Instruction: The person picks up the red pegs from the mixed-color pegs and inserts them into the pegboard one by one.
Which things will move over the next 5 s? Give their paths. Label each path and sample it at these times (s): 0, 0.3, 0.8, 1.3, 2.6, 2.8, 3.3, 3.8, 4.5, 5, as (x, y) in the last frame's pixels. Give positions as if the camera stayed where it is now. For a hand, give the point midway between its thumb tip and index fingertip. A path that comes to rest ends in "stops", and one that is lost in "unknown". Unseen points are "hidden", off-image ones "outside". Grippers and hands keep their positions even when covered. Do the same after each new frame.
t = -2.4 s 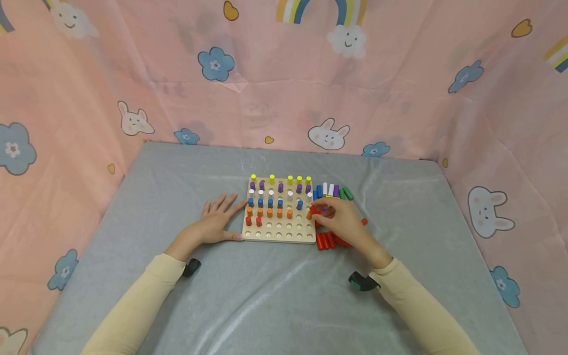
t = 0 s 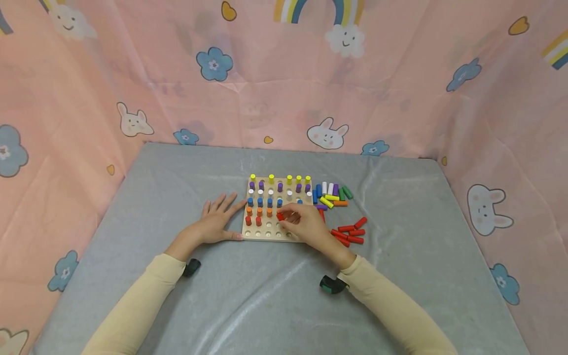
red peg: (280, 216) (278, 217) (273, 216) (271, 216) (269, 218) stops
right hand: (286, 218) (283, 218) (279, 218) (278, 218) (275, 218) (276, 218) (275, 220) (275, 219) (284, 215) (304, 209)

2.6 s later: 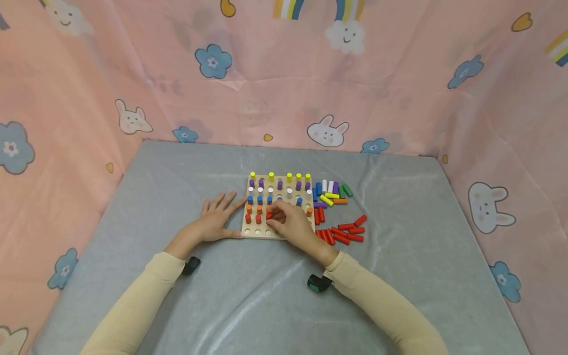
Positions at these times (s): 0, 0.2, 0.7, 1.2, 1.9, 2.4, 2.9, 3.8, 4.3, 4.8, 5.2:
right hand: (275, 217) (275, 217) (275, 218) (275, 218) (283, 214) (303, 208) (318, 206) (328, 208) stops

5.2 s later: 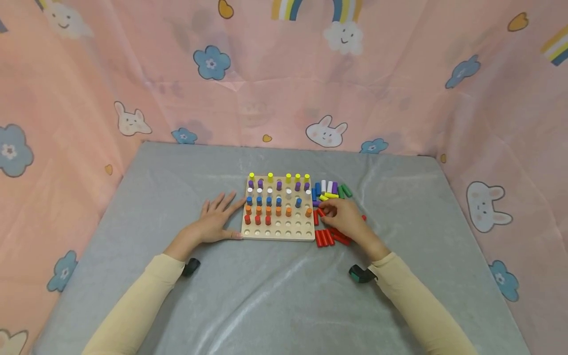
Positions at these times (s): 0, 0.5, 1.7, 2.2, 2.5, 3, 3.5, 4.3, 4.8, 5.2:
red peg: (321, 212) (321, 211) (322, 210) (316, 210) (313, 211) (306, 213) (299, 215) (290, 214) (287, 213) (283, 214)
right hand: (328, 212) (326, 213) (328, 210) (322, 211) (318, 212) (312, 214) (304, 216) (295, 216) (292, 216) (289, 216)

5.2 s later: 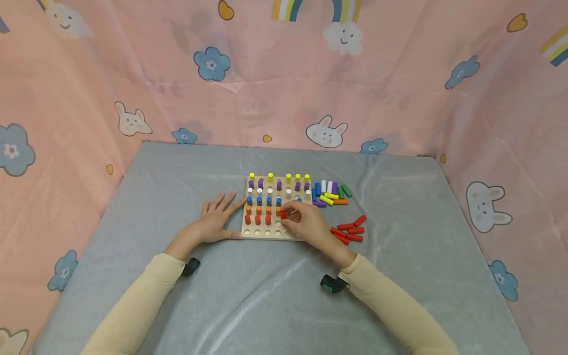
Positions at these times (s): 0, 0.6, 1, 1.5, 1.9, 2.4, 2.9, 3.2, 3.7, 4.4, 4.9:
right hand: (289, 216) (286, 216) (286, 217) (285, 219) (285, 219) (285, 220) (285, 219) (286, 218) (299, 206) (322, 203) (324, 212)

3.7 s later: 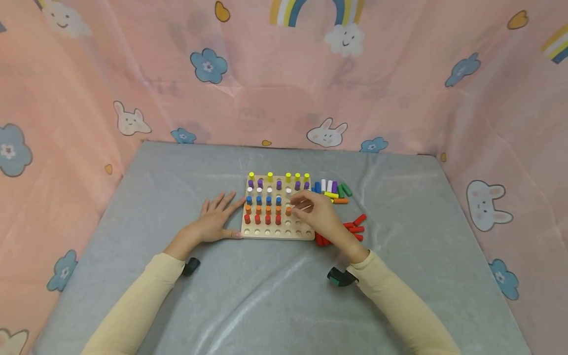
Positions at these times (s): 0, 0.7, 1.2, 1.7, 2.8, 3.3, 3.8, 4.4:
right hand: (299, 206) (322, 202) (323, 211) stops

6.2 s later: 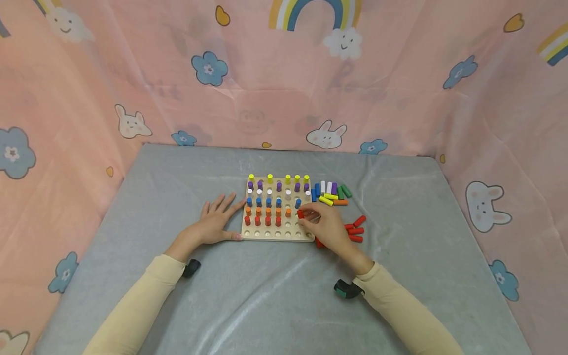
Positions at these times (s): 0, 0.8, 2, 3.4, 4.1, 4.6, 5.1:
red peg: (301, 214) (292, 216) (289, 219) stops
right hand: (306, 215) (299, 217) (296, 221) (305, 219) (337, 215) (347, 221) (348, 224)

